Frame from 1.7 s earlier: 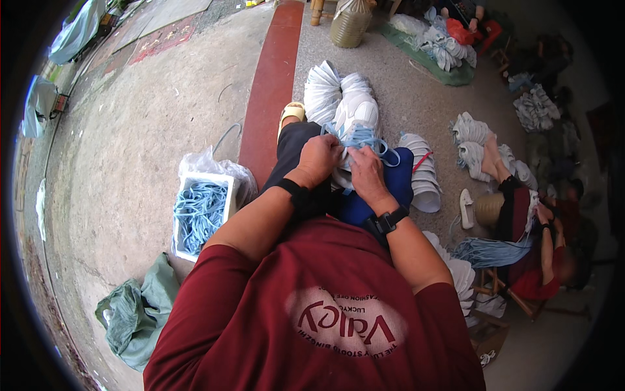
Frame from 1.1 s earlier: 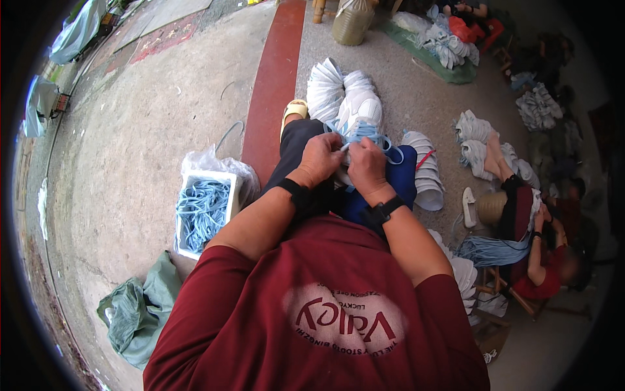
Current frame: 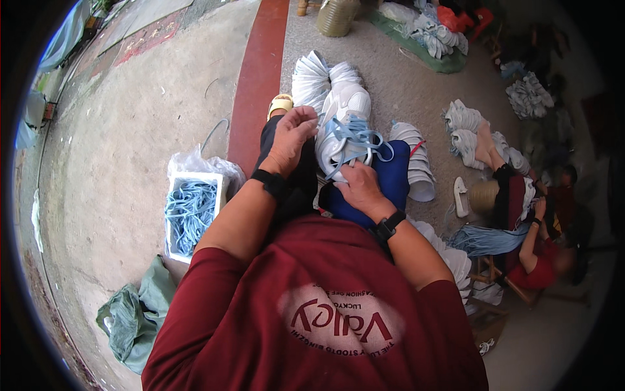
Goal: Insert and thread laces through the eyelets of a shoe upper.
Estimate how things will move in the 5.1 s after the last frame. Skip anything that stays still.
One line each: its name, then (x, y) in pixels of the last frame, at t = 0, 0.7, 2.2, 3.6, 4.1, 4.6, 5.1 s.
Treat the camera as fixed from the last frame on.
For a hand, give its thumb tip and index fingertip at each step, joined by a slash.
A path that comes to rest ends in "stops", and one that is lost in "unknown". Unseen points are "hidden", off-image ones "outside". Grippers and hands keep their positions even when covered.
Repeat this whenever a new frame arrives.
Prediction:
light blue shoelace: (352, 134) (354, 133) hidden (351, 114) hidden hidden hidden
stack of white shoe uppers: hidden hidden (406, 136) (319, 80) (362, 124) (353, 135) (358, 129)
left hand: (316, 120)/(315, 113) (298, 120)/(299, 116) (344, 141)/(348, 127) (299, 123)/(296, 99) (339, 172)/(356, 160) (339, 201)/(349, 197) (340, 153)/(350, 144)
right hand: (341, 184)/(344, 174) (347, 182)/(349, 173) (428, 167)/(439, 150) (338, 156)/(332, 144) (356, 123)/(368, 116) (337, 141)/(356, 120) (346, 150)/(354, 122)

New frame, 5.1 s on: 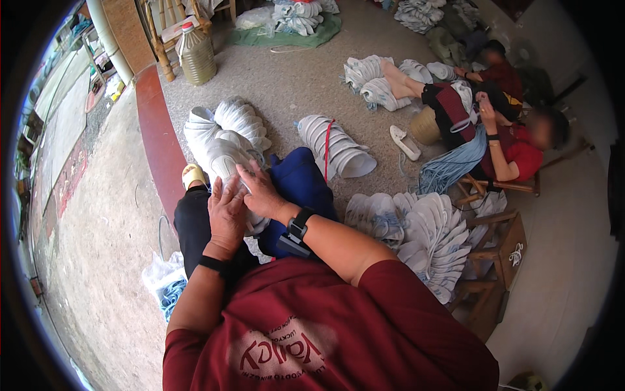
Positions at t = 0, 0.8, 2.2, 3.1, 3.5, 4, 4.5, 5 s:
light blue shoelace: hidden hidden (186, 306) (165, 297) (170, 277) (211, 245) (235, 241) (235, 184)
left hand: (242, 202)/(245, 189) (221, 208)/(219, 181) (193, 306)/(188, 301) (168, 286)/(167, 276) (209, 248)/(204, 204) (128, 284)/(123, 280) (232, 204)/(236, 194) (228, 193)/(226, 195)
right hand: (250, 193)/(241, 164) (246, 192)/(240, 164) (297, 166)/(292, 161) (274, 168)/(269, 167) (224, 194)/(196, 204) (289, 201)/(292, 205) (238, 214)/(247, 212) (243, 179)/(253, 176)

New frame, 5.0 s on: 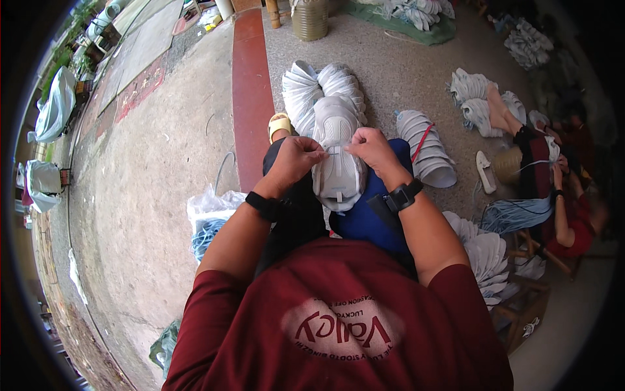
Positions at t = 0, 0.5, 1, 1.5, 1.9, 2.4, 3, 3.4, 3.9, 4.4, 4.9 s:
light blue shoelace: (335, 150) (334, 150) (329, 149) (332, 149) (334, 142) (330, 150) (333, 149) (325, 157) (301, 165) (343, 147) (344, 135)
left hand: (326, 156)/(322, 157) (327, 149)/(326, 149) (316, 151)/(309, 153) (321, 152)/(317, 151) (325, 146)/(324, 146) (312, 158)/(308, 152) (170, 198)/(169, 197) (125, 261)/(124, 262) (171, 243)/(174, 249) (331, 179)/(328, 184) (334, 160)/(337, 151)
right hand: (345, 148)/(356, 149) (347, 149)/(353, 146) (342, 148)/(344, 147) (343, 151)/(343, 145) (342, 147)/(341, 146) (344, 150)/(349, 147) (540, 183)/(540, 179) (519, 184)/(521, 184) (391, 179)/(396, 181) (360, 144)/(367, 145) (351, 138)/(354, 142)

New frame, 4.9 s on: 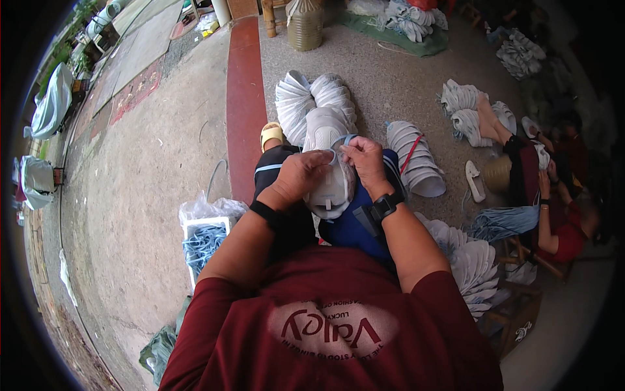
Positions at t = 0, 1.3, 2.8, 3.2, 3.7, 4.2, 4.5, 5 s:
light blue shoelace: (337, 145) (340, 139) (347, 142) (334, 143) (338, 141) (324, 159) (321, 158) (310, 162)
left hand: (327, 168)/(329, 160) (332, 158)/(329, 154) (338, 152)/(333, 148) (327, 157)/(327, 154) (334, 154)/(333, 153) (325, 202)/(323, 199) (287, 184)/(293, 173) (296, 188)/(296, 187)
right hand: (343, 148)/(346, 151) (342, 156)/(344, 154) (352, 151)/(349, 151) (337, 153)/(336, 153) (340, 151)/(339, 151) (343, 189)/(341, 187) (315, 214)/(317, 215) (312, 182)/(314, 188)

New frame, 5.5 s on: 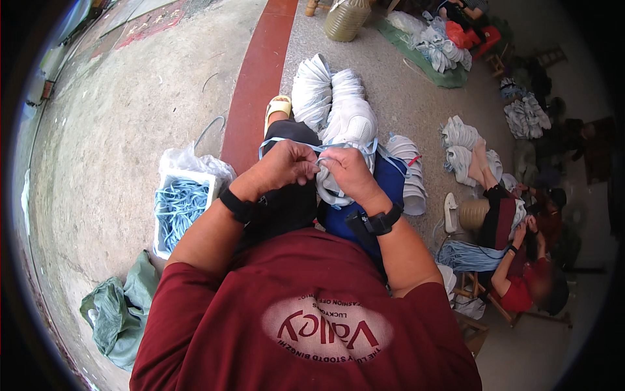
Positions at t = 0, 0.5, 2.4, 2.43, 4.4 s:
stack of white shoe uppers: (347, 152) (344, 157) (341, 157) (340, 157) (362, 160)
light blue shoelace: (334, 148) (335, 136) (343, 143) (342, 143) (363, 159)
left hand: (316, 167)/(313, 170) (335, 142)/(333, 146) (332, 148)/(332, 141) (332, 149)/(332, 141) (363, 212)/(372, 213)
right hand: (322, 162)/(320, 161) (354, 152)/(350, 140) (340, 149)/(345, 136) (339, 150)/(344, 136) (397, 205)/(392, 213)

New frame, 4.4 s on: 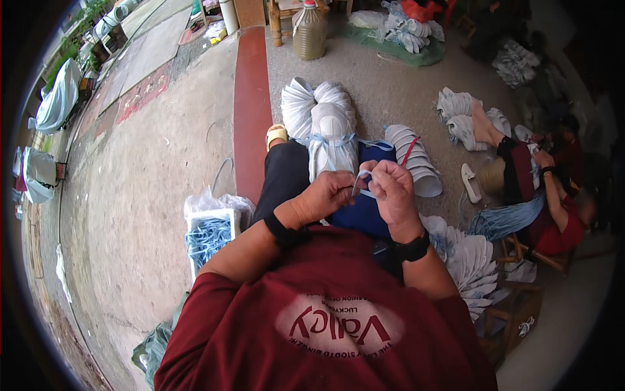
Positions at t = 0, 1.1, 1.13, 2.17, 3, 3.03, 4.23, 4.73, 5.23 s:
light blue shoelace: (333, 144) (336, 144) (336, 143) (433, 158) (337, 190) (336, 191) (333, 200) (322, 192) (340, 201)
left hand: (354, 192)/(362, 191) (352, 181)/(356, 185) (353, 182)/(356, 186) (363, 159)/(360, 143) (365, 237)/(356, 240) (365, 236)/(356, 239) (382, 271)/(360, 271) (361, 276)/(338, 264) (209, 231)/(220, 246)
right hand: (374, 173)/(371, 182) (363, 163)/(349, 166) (362, 163)/(349, 166) unknown

